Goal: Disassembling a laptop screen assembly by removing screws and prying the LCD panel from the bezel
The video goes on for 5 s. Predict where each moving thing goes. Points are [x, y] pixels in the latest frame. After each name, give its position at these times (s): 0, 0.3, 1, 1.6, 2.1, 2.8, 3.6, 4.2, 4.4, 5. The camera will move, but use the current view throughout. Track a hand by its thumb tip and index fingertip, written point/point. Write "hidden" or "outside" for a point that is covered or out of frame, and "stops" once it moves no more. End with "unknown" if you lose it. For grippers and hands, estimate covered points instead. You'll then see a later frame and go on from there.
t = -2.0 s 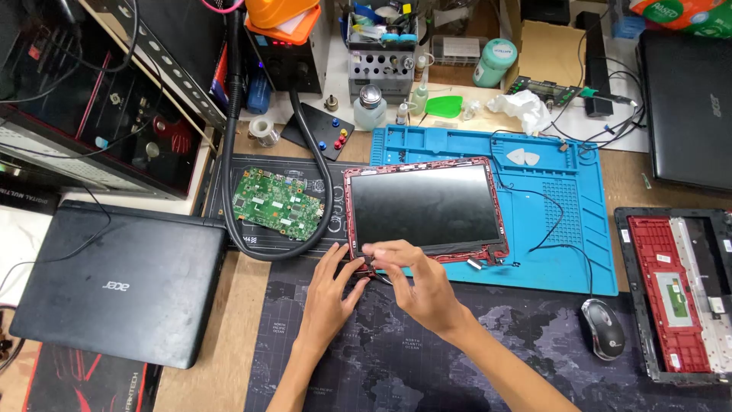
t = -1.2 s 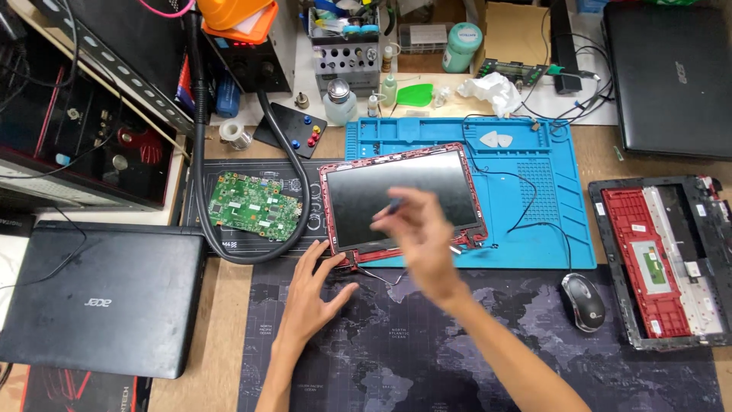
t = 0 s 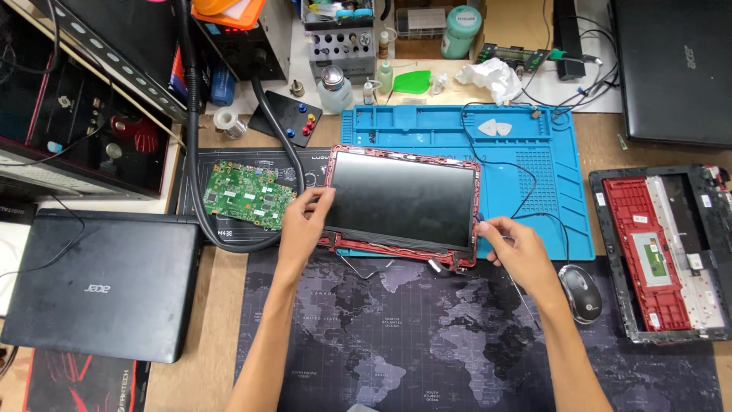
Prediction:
dark-handled precision screwdriver: [504, 268] [497, 218] [485, 257] [497, 234] [487, 212] [472, 223] [464, 222] [461, 210] [419, 207] [300, 206]
left hand: [332, 193]/[336, 190] [343, 182]/[342, 177] [353, 121]/[357, 121] [372, 127]/[370, 128] [401, 192]/[406, 193] [390, 191]/[395, 197] [387, 197]/[394, 203] [344, 198]/[332, 177] [301, 216]/[294, 199] [297, 244]/[300, 207]
right hand: [482, 226]/[479, 232] [513, 188]/[509, 191] [488, 217]/[487, 197] [497, 204]/[480, 198] [503, 223]/[515, 221] [491, 228]/[503, 231] [486, 225]/[508, 230] [480, 214]/[514, 199] [436, 208]/[475, 197] [308, 211]/[303, 195]

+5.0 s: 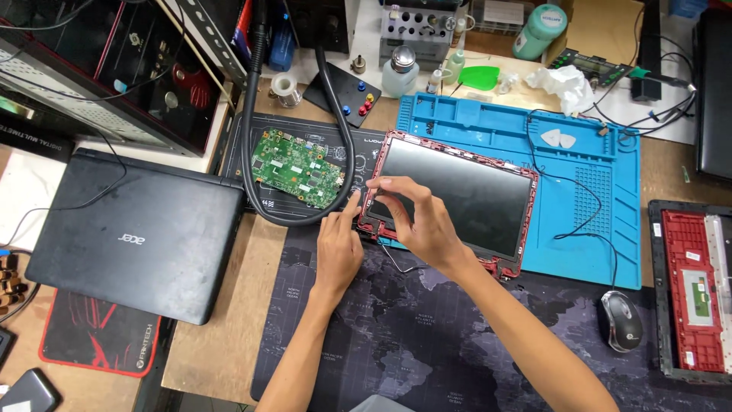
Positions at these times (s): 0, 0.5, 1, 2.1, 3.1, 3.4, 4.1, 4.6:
dark-handled precision screwdriver: [373, 191] [368, 189] [364, 191] [360, 185] [368, 193] [366, 193] [374, 193] [522, 197]
right hand: [378, 197]/[381, 181] [366, 195]/[369, 185] [360, 205]/[373, 189] [367, 190]/[367, 181] [366, 196]/[381, 190] [366, 192]/[378, 188] [367, 203]/[373, 185] [539, 186]/[586, 175]

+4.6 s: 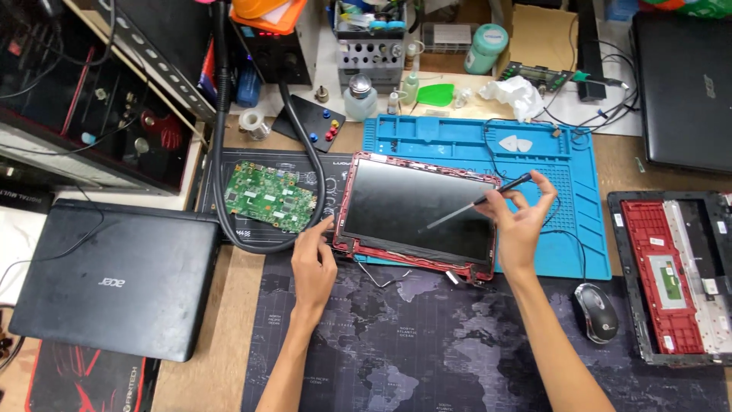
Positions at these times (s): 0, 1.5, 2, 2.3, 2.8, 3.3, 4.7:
left hand: [318, 243]/[334, 218] [387, 128]/[385, 129] [386, 127]/[384, 128] [387, 127]/[384, 127] [387, 128]/[386, 127] [387, 126]/[386, 127] [389, 119]/[386, 120]

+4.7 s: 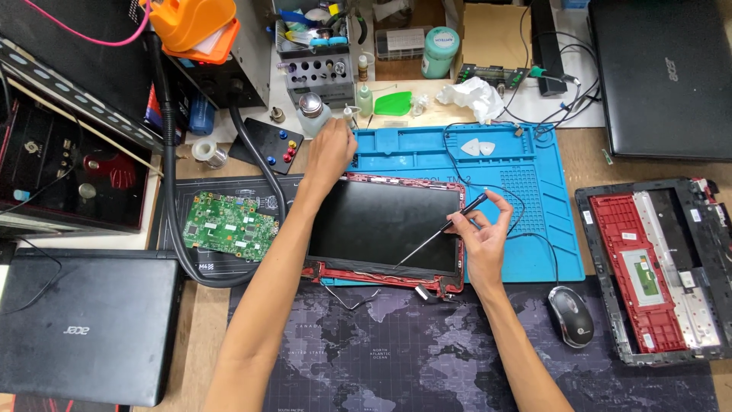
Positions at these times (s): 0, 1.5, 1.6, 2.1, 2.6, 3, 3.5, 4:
dark-handled precision screwdriver: [444, 228] [456, 218] [455, 218] [454, 217] [458, 219] [513, 198] [504, 227] [500, 256]
left hand: [348, 136]/[345, 137] [395, 235]/[398, 233] [395, 235]/[399, 232] [391, 233]/[396, 230] [395, 233]/[400, 230] [416, 240]/[401, 207] [430, 252]/[428, 231] [429, 252]/[428, 231]
right hand: [456, 216]/[489, 194] [481, 215]/[513, 205] [480, 215]/[512, 204] [481, 214]/[513, 203] [482, 214]/[515, 204] [537, 194]/[589, 181] [506, 224]/[532, 204] [505, 255]/[526, 242]

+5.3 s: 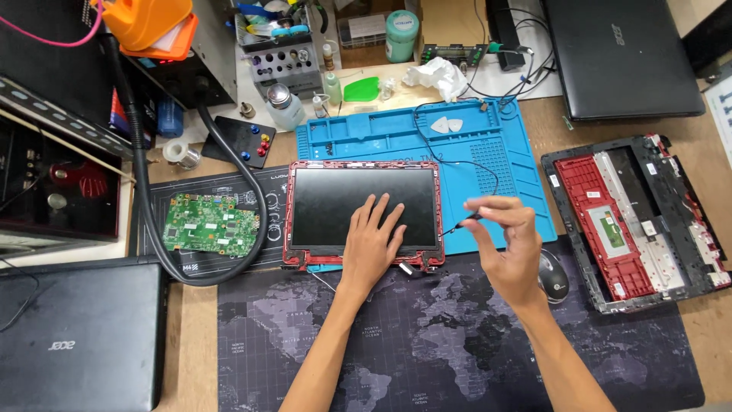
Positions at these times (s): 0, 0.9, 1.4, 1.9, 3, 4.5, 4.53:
dark-handled precision screwdriver: [462, 223] [463, 226] [458, 226] [449, 224] [423, 179] stops
left hand: [404, 227]/[403, 207] [403, 227]/[401, 207] [403, 227]/[401, 208] [402, 228]/[400, 209] [317, 130]/[319, 126] [366, 198]/[359, 201] [366, 198]/[359, 199]
right hand: [466, 219]/[482, 213] [464, 225]/[485, 222] [468, 223]/[478, 217] [452, 222]/[465, 213] [420, 171]/[422, 152] [446, 165]/[450, 159] [446, 164]/[450, 159]

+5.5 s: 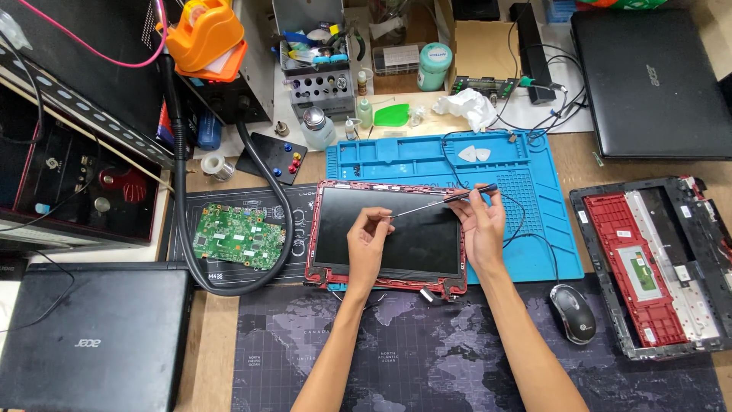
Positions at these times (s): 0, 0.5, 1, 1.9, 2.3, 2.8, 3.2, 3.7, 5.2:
dark-handled precision screwdriver: [445, 201] [444, 200] [410, 175] [301, 163] [293, 159] [291, 160] [295, 158] [292, 155] [288, 163]
left hand: [386, 220]/[390, 215] [393, 220]/[385, 204] [380, 276]/[375, 258] [378, 276]/[372, 259] [379, 277]/[371, 259] [377, 276]/[371, 260] [371, 274]/[369, 262] stops
right hand: [474, 191]/[478, 185] [467, 194]/[477, 185] [423, 166]/[459, 141] [307, 162]/[303, 140] [292, 160]/[292, 142] [290, 155]/[290, 144] [288, 160]/[298, 145] [294, 151]/[293, 137] [286, 171]/[283, 146]

